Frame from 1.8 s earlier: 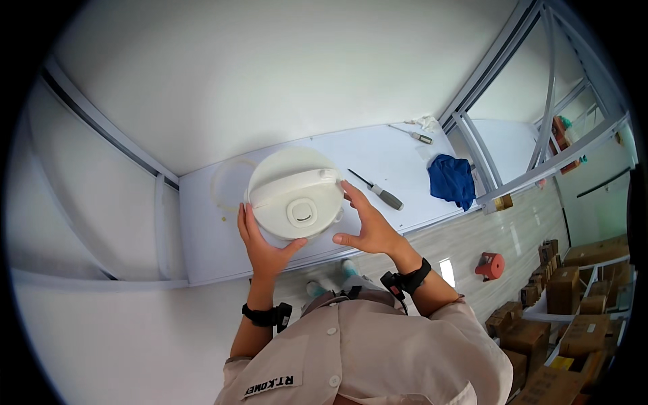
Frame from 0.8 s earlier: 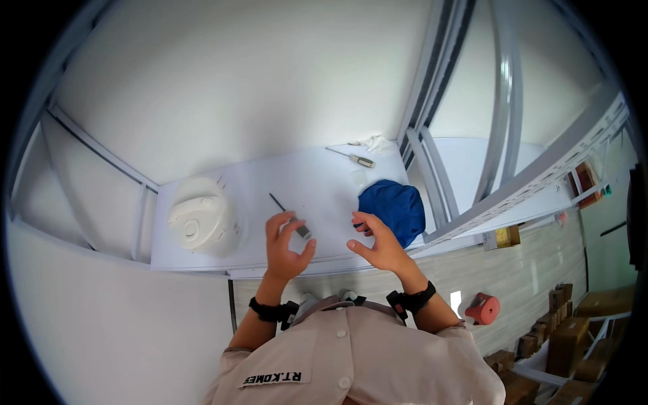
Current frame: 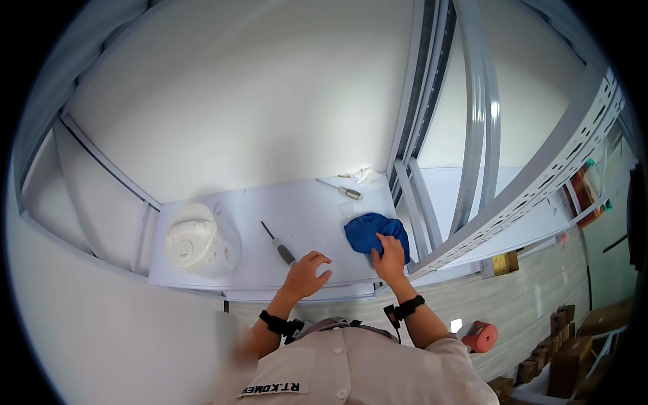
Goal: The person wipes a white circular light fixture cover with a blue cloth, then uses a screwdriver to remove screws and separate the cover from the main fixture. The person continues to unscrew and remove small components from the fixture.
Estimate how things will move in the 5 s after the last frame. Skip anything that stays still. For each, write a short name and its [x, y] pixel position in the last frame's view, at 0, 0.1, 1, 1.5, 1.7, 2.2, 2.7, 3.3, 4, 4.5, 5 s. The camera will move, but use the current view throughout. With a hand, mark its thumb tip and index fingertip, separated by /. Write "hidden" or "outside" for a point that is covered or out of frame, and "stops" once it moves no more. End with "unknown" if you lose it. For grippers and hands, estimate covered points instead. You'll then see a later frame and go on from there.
blue cloth: [376, 235] [371, 229] [331, 264] [282, 286] [251, 306] [232, 333] [228, 327] [236, 333] [233, 336] [276, 317] [273, 320]
left hand: [329, 273]/[328, 263] [328, 271]/[327, 260] [312, 282]/[304, 242] [253, 312]/[257, 262] [232, 306]/[233, 272] [229, 337]/[232, 308] [216, 348]/[202, 301] [228, 324]/[206, 299] [229, 339]/[215, 349] [269, 355]/[259, 327] [255, 311]/[249, 300]
right hand: [373, 251]/[377, 233] [379, 243]/[385, 228] [359, 262]/[358, 242] [308, 281]/[311, 262] [293, 317]/[278, 296] [238, 326]/[233, 303] [253, 286]/[244, 279] [250, 329]/[247, 305] [262, 359]/[250, 335] [297, 309]/[297, 311] [298, 307]/[297, 301]

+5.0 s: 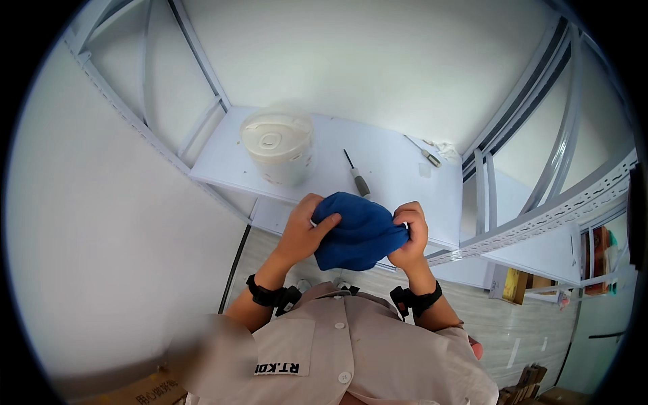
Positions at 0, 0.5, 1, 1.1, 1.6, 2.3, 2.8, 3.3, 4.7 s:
blue cloth: [356, 232] [342, 241] [358, 236] [357, 230] [358, 224] [336, 251] [338, 200] [308, 137] [297, 143]
left hand: [338, 219]/[333, 207] [330, 241]/[355, 235] [328, 226]/[343, 204] [323, 222]/[336, 197] [324, 238]/[330, 227] [334, 238]/[347, 225] [284, 173]/[278, 153] [268, 146]/[264, 116] [266, 167]/[262, 112]
right hand: [384, 228]/[393, 218] [357, 253]/[359, 210] [357, 238]/[366, 198] [361, 236]/[369, 200] [389, 223]/[392, 210] [343, 261]/[338, 243] [365, 199]/[357, 187] [292, 162]/[301, 137] [295, 169]/[293, 144]

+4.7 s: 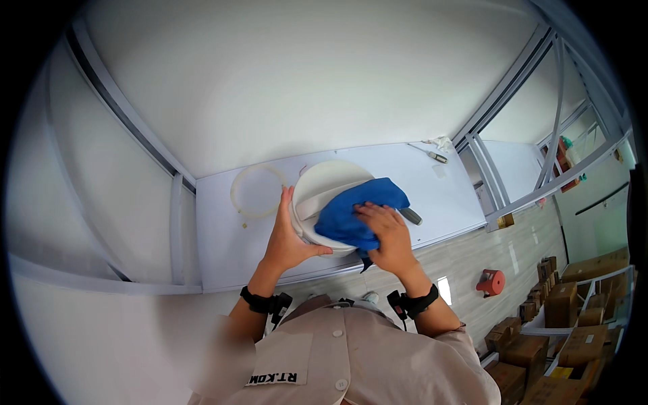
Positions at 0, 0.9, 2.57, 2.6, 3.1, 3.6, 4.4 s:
white round appliance lid with handle: [333, 202] [333, 202] [333, 217] [335, 219] [338, 216] stops
white round appliance body: [333, 214] hidden [333, 228] [335, 230] [337, 227] stops
blue cloth: [359, 213] [339, 196] [368, 216] [371, 221] [411, 223] [367, 234] [361, 203]
left hand: [330, 252]/[284, 187] [332, 253]/[309, 201] [316, 234]/[289, 199] [315, 232]/[290, 197] [319, 229]/[289, 202] [322, 232]/[292, 199] [322, 231]/[295, 195]
right hand: [370, 242]/[358, 216] [334, 226]/[318, 198] [367, 231]/[371, 218] [368, 237]/[373, 226] [397, 232]/[395, 221] [370, 268]/[364, 242] [358, 216]/[354, 189]

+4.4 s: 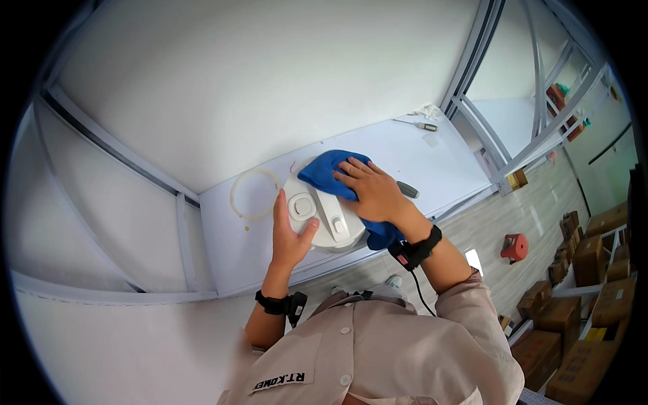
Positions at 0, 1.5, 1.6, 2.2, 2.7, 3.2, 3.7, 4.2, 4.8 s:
white round appliance lid with handle: [327, 199] [329, 202] [327, 203] [321, 203] [317, 200] [320, 192] stops
blue cloth: [345, 185] [375, 207] [376, 218] [375, 213] [368, 219] [382, 242] [370, 240] stops
left hand: [313, 219]/[281, 190] [307, 219]/[284, 182] [306, 218]/[285, 181] [299, 228]/[270, 207] [291, 220]/[264, 196] [302, 215]/[287, 194] [325, 212]/[304, 187] stops
right hand: [345, 198]/[336, 173] [373, 176]/[358, 182] [370, 182]/[356, 190] [382, 196]/[370, 191] [362, 195]/[358, 199] [366, 220]/[374, 226] [359, 217]/[358, 217] [355, 215]/[354, 217] [354, 213]/[354, 218]

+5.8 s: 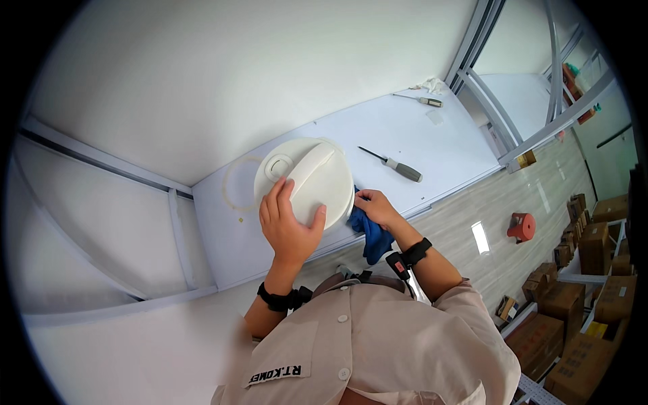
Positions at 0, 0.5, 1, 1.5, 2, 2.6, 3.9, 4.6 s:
blue cloth: [372, 227] [371, 227] [380, 191] [368, 188] [369, 188] [428, 144] [452, 136] [464, 134]
large gray-handled screwdriver: [392, 164] [392, 164] [392, 164] [392, 164] [392, 164] [392, 164] [408, 158] [404, 160]
left hand: [318, 207]/[292, 182] [318, 208]/[292, 182] [318, 208]/[294, 180] [316, 206]/[297, 177] [314, 206]/[296, 179] [314, 206]/[312, 202] [409, 178]/[391, 166] [406, 177]/[392, 167]
right hand: [352, 199]/[351, 202] [354, 197]/[355, 198] [382, 157]/[382, 151] [360, 162]/[366, 147] [367, 157]/[374, 146] [468, 132]/[472, 99] [459, 132]/[458, 118] [459, 136]/[456, 119]

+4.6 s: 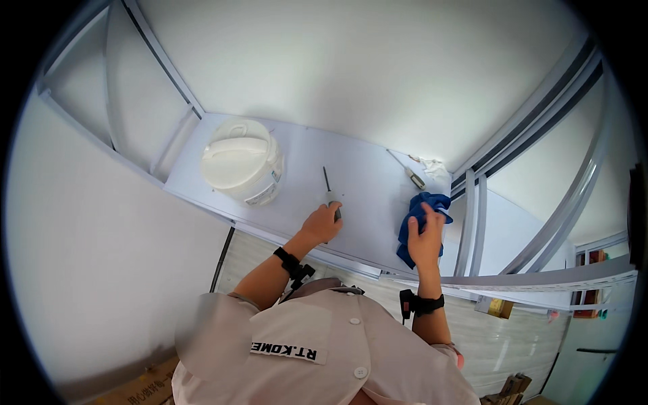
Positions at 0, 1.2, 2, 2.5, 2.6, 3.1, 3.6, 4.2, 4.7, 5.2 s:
white round appliance lid with handle: [236, 155] [236, 155] [236, 155] [245, 156] [245, 155] [245, 157] [245, 156] [239, 150] [219, 137] [242, 163]
large gray-handled screwdriver: [331, 197] [345, 194] [200, 138] [244, 136] [242, 137] [228, 137] [259, 137] [239, 131] [213, 116] [234, 140]
left hand: [340, 221]/[338, 206] [294, 195]/[296, 191] [223, 163]/[222, 147] [232, 153]/[243, 151] [233, 153]/[245, 152] [234, 153]/[245, 153] [232, 154]/[242, 154] [234, 158]/[235, 147] [201, 135]/[215, 135] [222, 150]/[248, 167]
right hand: [410, 221]/[421, 206] [349, 219]/[357, 213] [253, 165]/[264, 157] [285, 162]/[291, 165] [283, 164]/[289, 167] [273, 167]/[280, 170] [293, 163]/[301, 165] [276, 162]/[294, 149] [260, 145]/[276, 129] [279, 171]/[295, 171]

